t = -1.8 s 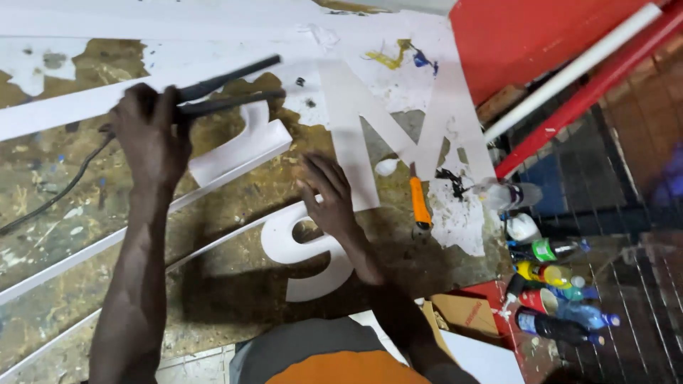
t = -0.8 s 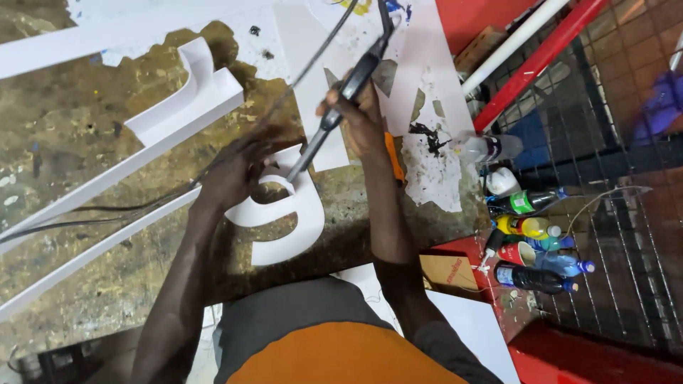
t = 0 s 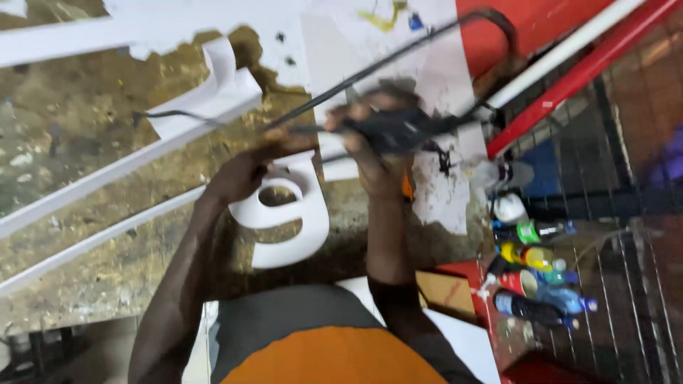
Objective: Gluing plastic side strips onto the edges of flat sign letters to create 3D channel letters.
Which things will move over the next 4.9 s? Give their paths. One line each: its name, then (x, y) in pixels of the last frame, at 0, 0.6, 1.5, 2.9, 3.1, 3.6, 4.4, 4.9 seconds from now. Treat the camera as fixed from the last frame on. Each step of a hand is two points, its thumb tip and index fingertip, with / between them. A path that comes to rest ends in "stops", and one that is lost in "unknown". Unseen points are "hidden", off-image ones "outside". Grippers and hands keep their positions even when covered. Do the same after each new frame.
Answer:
black corded heating tongs: (379, 130) (327, 139) (314, 143) (336, 167) (333, 162) (339, 168) (329, 151) (306, 129)
long white plastic side strip: (123, 227) (138, 211) (150, 198) (159, 198) (158, 196) (157, 193) (161, 204) (163, 215)
left hand: (269, 167)/(277, 153) (275, 161)/(275, 165) (265, 167)/(279, 164) (271, 175)/(281, 170) (272, 173)/(282, 170) (270, 169)/(288, 165) (293, 171)/(288, 168) (299, 169)/(288, 163)
right hand: (346, 136)/(379, 93) (303, 133)/(305, 129) (294, 141)/(297, 136) (308, 164)/(309, 159) (299, 155)/(304, 151) (311, 167)/(310, 163) (307, 150)/(308, 148) (281, 133)/(284, 120)

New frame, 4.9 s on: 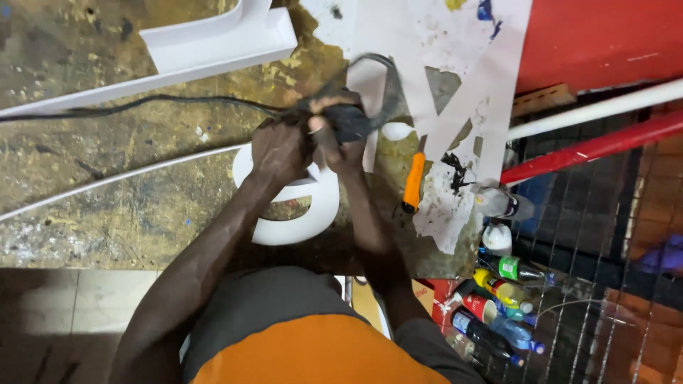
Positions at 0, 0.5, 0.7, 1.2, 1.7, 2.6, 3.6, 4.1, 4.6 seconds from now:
black corded heating tongs: (344, 122) (330, 102) (333, 111) (342, 122) (348, 137) (350, 144) (354, 141) stops
white plastic letter g: (293, 192) (290, 192) (280, 196) stops
long white plastic side strip: (144, 170) (163, 153) (170, 142) (166, 146) (167, 148) (171, 149) (169, 193) (169, 205) (166, 192)
left hand: (312, 149)/(302, 139) (313, 145)/(310, 130) (312, 151)/(309, 138) (309, 157)/(312, 138) (289, 149)/(316, 142) (286, 158)/(287, 156) (278, 177)/(288, 167) (270, 187)/(299, 150) (268, 180)/(289, 156)
right hand: (313, 118)/(321, 102) (320, 144)/(333, 113) (316, 159)/(326, 133) (312, 157)/(342, 112) (318, 158)/(334, 120) (332, 168)/(347, 125) (322, 163)/(334, 119) (317, 159)/(321, 112) (326, 152)/(332, 128)

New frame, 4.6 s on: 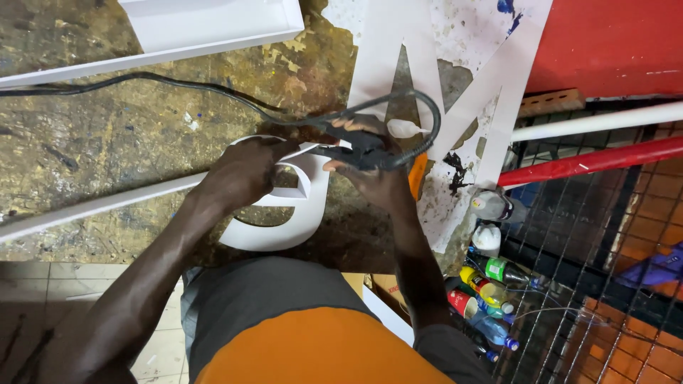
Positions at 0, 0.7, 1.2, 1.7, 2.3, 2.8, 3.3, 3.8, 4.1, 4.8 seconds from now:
black corded heating tongs: (361, 149) (361, 150) (363, 152) (361, 154) (369, 154) (380, 181) (357, 195) (347, 200) (344, 194) (341, 164)
white plastic letter g: (281, 198) (278, 196) (283, 194) (294, 197) (285, 196) (274, 195) (269, 194) (268, 196) (268, 197) (276, 202)
long white plastic side strip: (155, 190) (154, 170) (155, 162) (159, 189) (159, 173) (172, 155) (166, 154) (161, 160) (163, 159) (170, 162)
left hand: (267, 181)/(290, 156) (251, 182)/(275, 167) (255, 181)/(285, 161) (268, 183)/(302, 156) (270, 175)/(287, 166) (262, 169)/(279, 163) (270, 172)/(280, 160) (266, 173)/(277, 164) (267, 174)/(277, 164) (286, 183)/(302, 156)
right hand: (333, 161)/(342, 137) (320, 158)/(331, 140) (320, 165)/(348, 131) (324, 169)/(347, 137) (332, 168)/(354, 132) (349, 199)/(367, 163) (332, 218)/(344, 182) (342, 216)/(334, 176) (330, 214)/(332, 173) (314, 189)/(329, 147)

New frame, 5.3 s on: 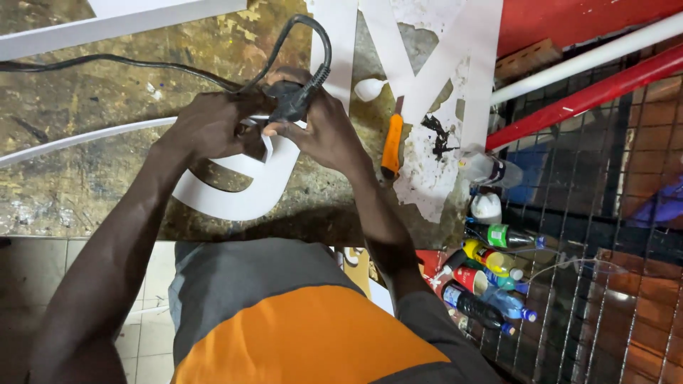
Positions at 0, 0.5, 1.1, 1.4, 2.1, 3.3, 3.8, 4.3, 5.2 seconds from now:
black corded heating tongs: (288, 102) (291, 111) (291, 112) (289, 104) (285, 104) (290, 118) (292, 118) (293, 125) (282, 121)
long white plastic side strip: (128, 128) (119, 130) (113, 131) (118, 132) (121, 132) (109, 148) (114, 151) (125, 142) (90, 152)
left hand: (267, 135)/(271, 114) (257, 133)/(257, 122) (259, 134)/(258, 125) (269, 141)/(267, 119) (283, 127)/(268, 122) (243, 145)/(276, 121) (244, 139)/(276, 126) (246, 132)/(265, 114) (245, 140)/(271, 124)
right hand: (264, 131)/(273, 82) (270, 129)/(281, 78) (266, 131)/(273, 79) (271, 122)/(277, 74) (265, 124)/(272, 80) (258, 132)/(274, 97) (265, 134)/(277, 101) (266, 140)/(277, 108) (262, 132)/(264, 102)

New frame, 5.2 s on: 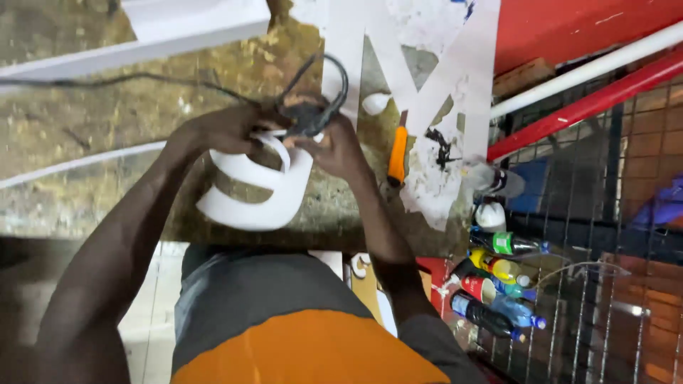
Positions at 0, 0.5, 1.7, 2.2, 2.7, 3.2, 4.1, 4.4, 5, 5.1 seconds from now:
black corded heating tongs: (303, 117) (311, 121) (277, 19) (283, 87) stops
white plastic letter g: (259, 177) (259, 162) (265, 168) (273, 181) (277, 184) (278, 182) (281, 185) (263, 181) (250, 183) (250, 183)
long white plastic side strip: (128, 150) (173, 130) (118, 124) (146, 120) (155, 122) (143, 106) (151, 106) (155, 87) (136, 84) (140, 84)
left hand: (263, 143)/(287, 129) (230, 133)/(286, 118) (241, 124)/(290, 121) (255, 140)/(289, 142) (266, 146)/(260, 154) (273, 135)/(292, 141) (271, 138)/(277, 141) (244, 119)/(247, 99) (240, 132)/(244, 115) (235, 136)/(238, 114)
right hand: (281, 132)/(284, 105) (288, 126)/(293, 92) (301, 58)/(314, 1) (313, 141)/(303, 135) (311, 137)/(302, 131) (305, 107)/(296, 91) (295, 140)/(300, 135) (281, 138)/(283, 132) (256, 134)/(258, 132) (257, 135)/(258, 134)

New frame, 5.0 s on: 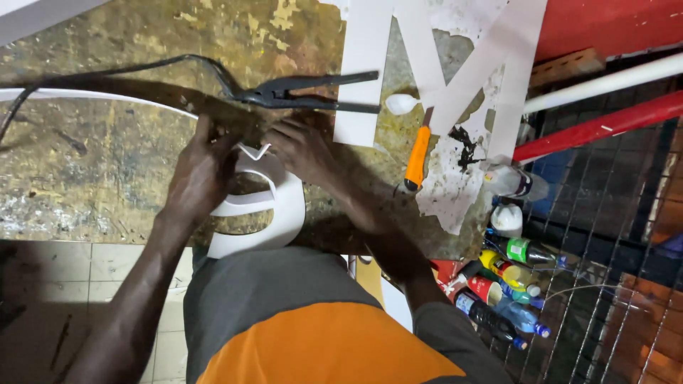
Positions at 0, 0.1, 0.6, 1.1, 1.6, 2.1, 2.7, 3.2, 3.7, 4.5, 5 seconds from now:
black corded heating tongs: (295, 93) (295, 93) (291, 97) (331, 82) (319, 152) (310, 164) (296, 158) (295, 155) (288, 155) stops
white plastic letter g: (259, 203) (258, 203) (255, 203) (250, 208) (251, 205) (250, 204) (245, 204) (244, 202) (253, 201) (246, 200) (245, 201)
long white plastic side strip: (133, 99) (138, 100) (156, 107) (147, 112) (141, 107) (146, 114) (134, 116) (134, 119) (136, 124) (140, 126) (139, 137)
left hand: (249, 152)/(253, 132) (243, 155)/(247, 132) (274, 178)/(250, 131) (270, 181)/(254, 139) (273, 181)/(258, 157) (274, 180)/(258, 160) (271, 177)/(257, 157) (272, 177)/(264, 163) (286, 177)/(278, 172) (274, 187)/(268, 168) (269, 183)/(260, 168)
right hand: (266, 146)/(268, 145) (266, 146)/(268, 147) (299, 116)/(276, 78) (320, 116)/(333, 50) (293, 176)/(304, 137) (295, 181)/(298, 152) (292, 186)/(284, 143) (284, 173)/(281, 142) (277, 176)/(270, 142) (274, 172)/(262, 143) (274, 174)/(263, 142)

